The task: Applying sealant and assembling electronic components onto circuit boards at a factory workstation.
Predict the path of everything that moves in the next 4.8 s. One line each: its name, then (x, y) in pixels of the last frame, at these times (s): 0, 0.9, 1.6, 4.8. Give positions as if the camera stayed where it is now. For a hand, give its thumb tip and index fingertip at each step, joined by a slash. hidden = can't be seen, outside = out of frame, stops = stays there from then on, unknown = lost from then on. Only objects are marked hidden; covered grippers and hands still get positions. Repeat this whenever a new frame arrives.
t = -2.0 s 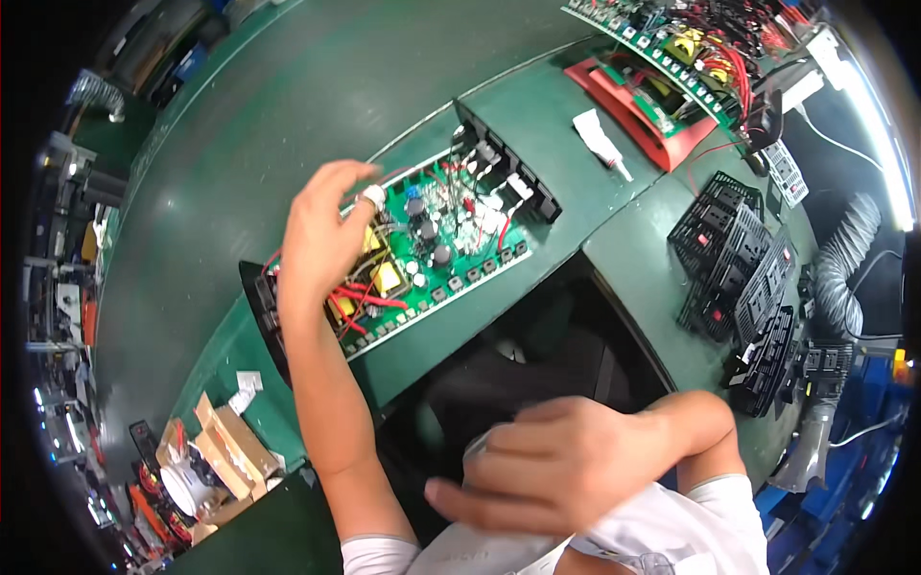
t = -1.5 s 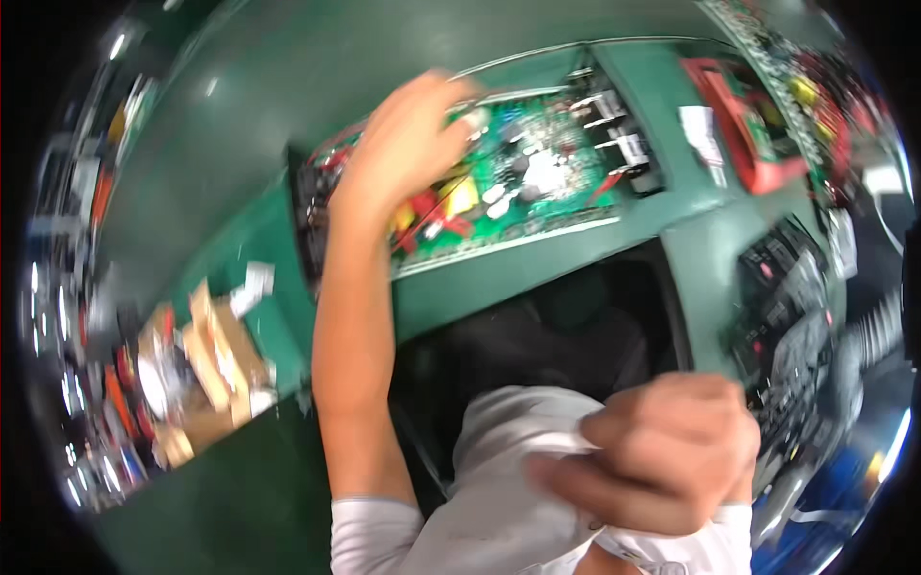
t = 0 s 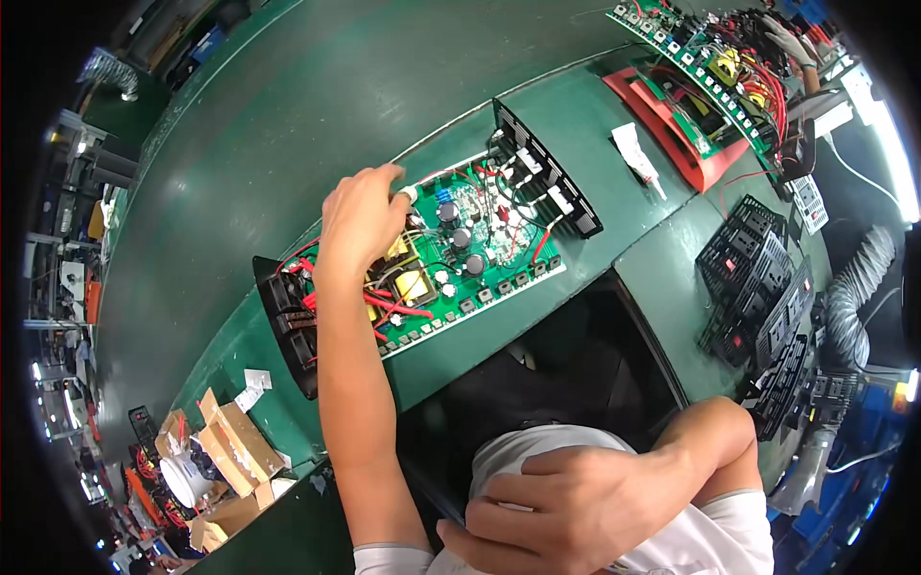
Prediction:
left hand: (398, 201)/(395, 175) (371, 207)/(392, 189) (392, 197)/(406, 163) (440, 213)/(449, 188)
right hand: outside/(473, 545) (463, 177)/(455, 174) (444, 168)/(451, 174) unknown

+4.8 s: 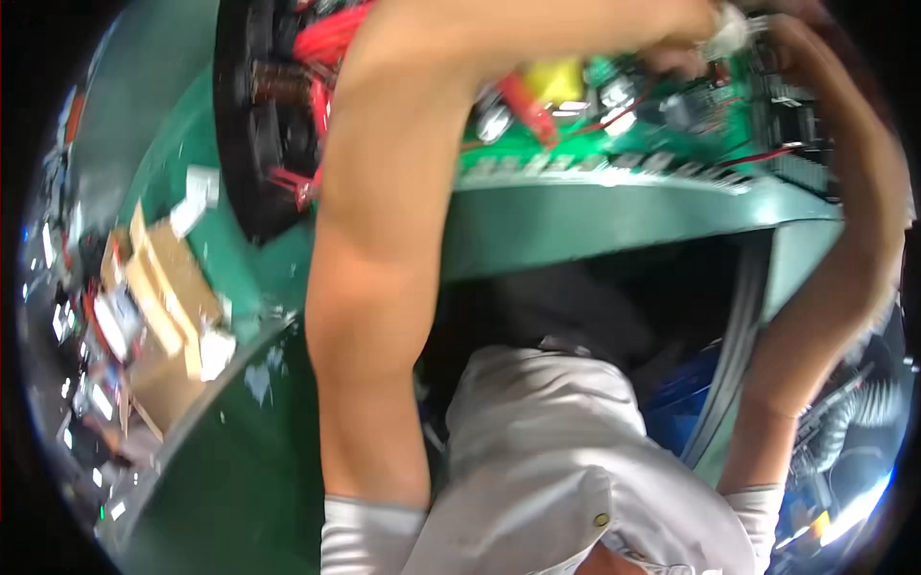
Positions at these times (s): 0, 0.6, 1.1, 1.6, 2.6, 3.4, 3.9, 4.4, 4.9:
left hand: (743, 26)/(746, 6) (619, 27)/(648, 3) (617, 19)/(643, 0) outside (653, 18)/(662, 13) (680, 42)/(677, 10) (649, 25)/(675, 4) (667, 24)/outside (663, 31)/(675, 2)

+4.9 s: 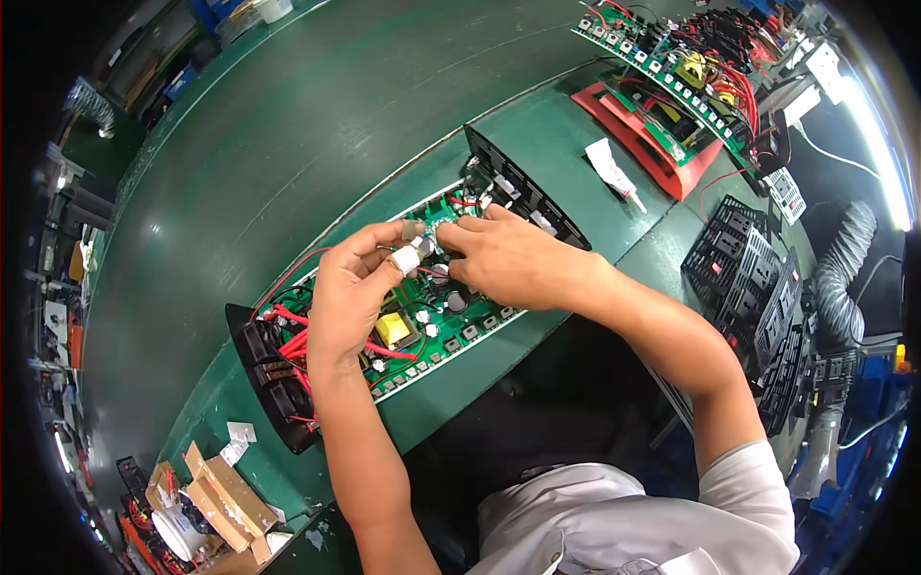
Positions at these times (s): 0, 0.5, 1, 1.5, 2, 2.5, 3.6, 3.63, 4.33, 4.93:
left hand: (413, 257)/(415, 226) (417, 260)/(416, 211) (458, 317)/(487, 255) (438, 354)/(414, 321) (433, 339)/(411, 302) (387, 232)/(384, 209) (406, 242)/(405, 224) (405, 242)/(404, 224) (402, 243)/(399, 224) (397, 240)/(395, 225)
right hand: (467, 281)/(472, 274) (470, 264)/(465, 256) (490, 334)/(476, 328) (453, 327)/(444, 324) (450, 326)/(454, 324) (484, 274)/(482, 261) (485, 288)/(483, 277) (485, 288)/(483, 277) (482, 281)/(480, 271) (467, 252)/(466, 235)

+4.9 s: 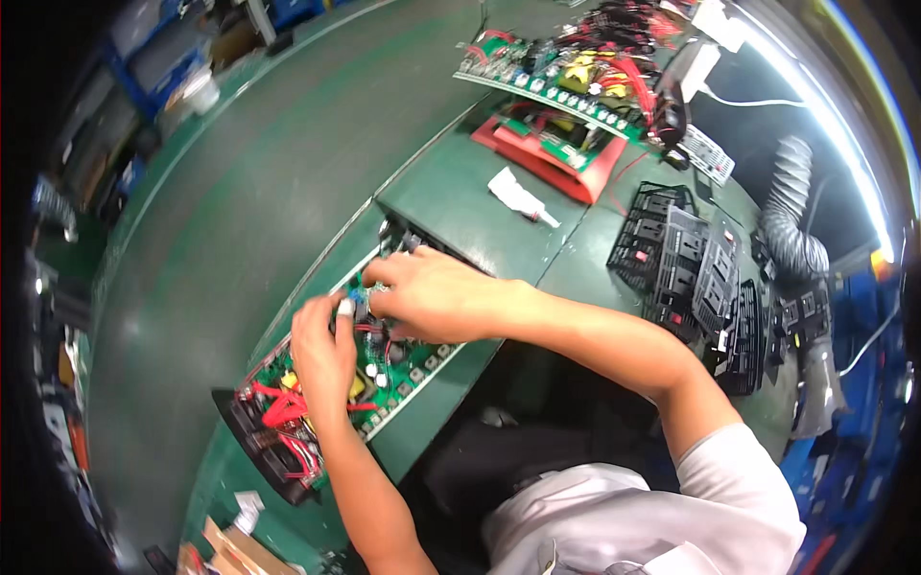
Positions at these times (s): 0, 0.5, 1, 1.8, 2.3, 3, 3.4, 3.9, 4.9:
white sealant tube: (520, 197) (498, 208) (518, 150) (447, 278) (462, 263) (435, 305) (436, 313) stops
left hand: (343, 308)/(339, 295) (361, 315)/(357, 298) (386, 336)/(380, 310) (388, 337)/(384, 319) (384, 334)/(382, 315) (392, 350)/(389, 332) (388, 350)/(390, 334) (383, 351)/(390, 335) (386, 346)/(380, 299)
right hand: (400, 308)/(396, 293) (508, 218)/(517, 204) (520, 138)/(491, 137) (432, 280)/(422, 283) (449, 244)/(433, 260) (431, 307)/(424, 299) (445, 317)/(423, 309) (444, 318)/(424, 306) (435, 315)/(418, 304)

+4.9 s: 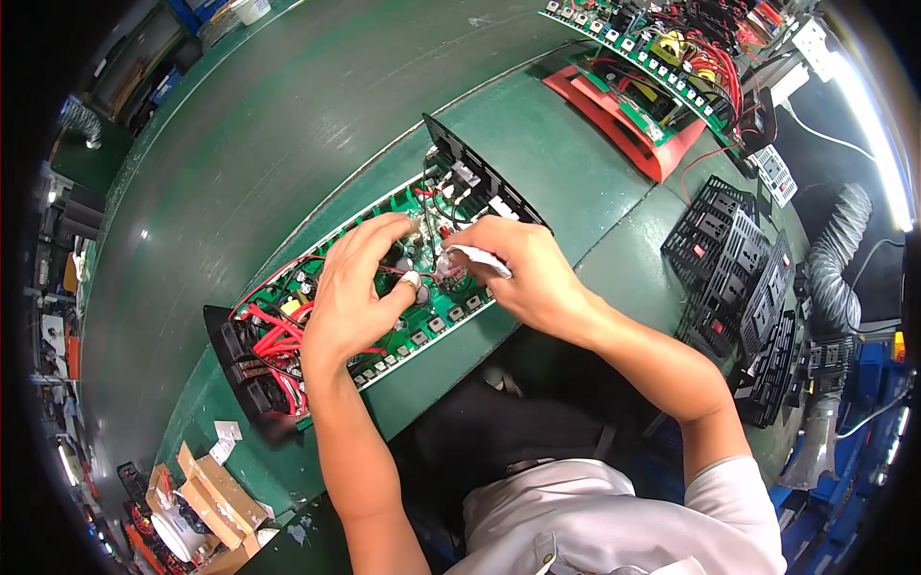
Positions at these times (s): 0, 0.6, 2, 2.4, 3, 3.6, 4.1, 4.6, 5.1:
green circuit board with two black end panels: (380, 295) (380, 295) (364, 294) (290, 197) (164, 273) stops
white sealant tube: (472, 260) (584, 112) (589, 181) stops
left hand: (405, 287)/(408, 234) (389, 265)/(385, 204) (259, 340)/(259, 335) (212, 254)/(213, 254) (138, 246)/(118, 244) (302, 194)/(306, 191) (306, 205)/(312, 201) (309, 209)/(316, 203) (303, 209)/(305, 196)
right hand: (467, 262)/(450, 246) (586, 116)/(576, 103) (519, 224)/(504, 191) (427, 128)/(421, 115) (329, 255)/(309, 198) (716, 362)/(773, 306) (539, 342)/(537, 305) (531, 337)/(523, 321) (533, 341)/(522, 302)

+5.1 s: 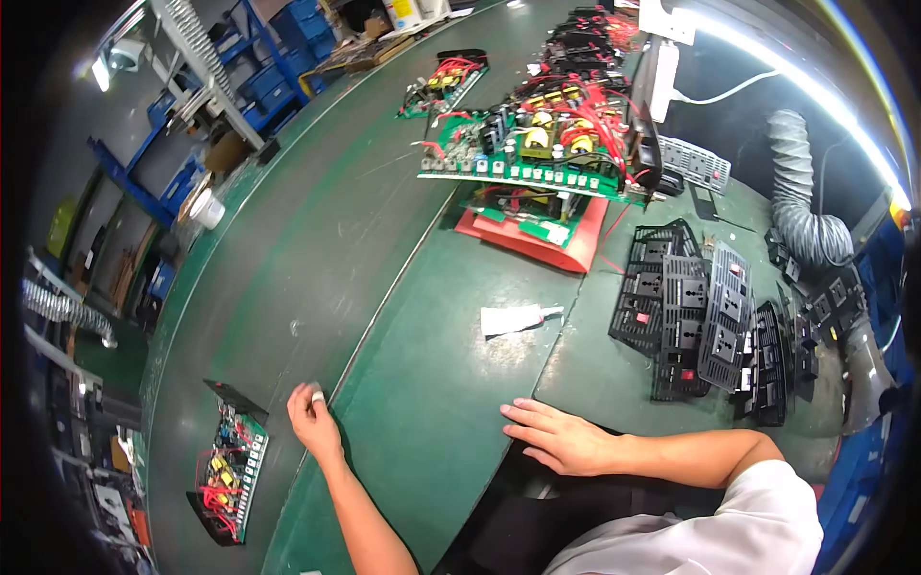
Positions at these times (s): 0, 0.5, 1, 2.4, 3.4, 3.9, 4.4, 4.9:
left hand: (314, 402)/(311, 391) (341, 370)/(341, 379) (345, 359)/(344, 369) (359, 333)/(359, 339) stops
right hand: (527, 457)/(504, 431) (559, 421)/(533, 403) (564, 405)/(534, 386) (571, 375)/(545, 350) unknown

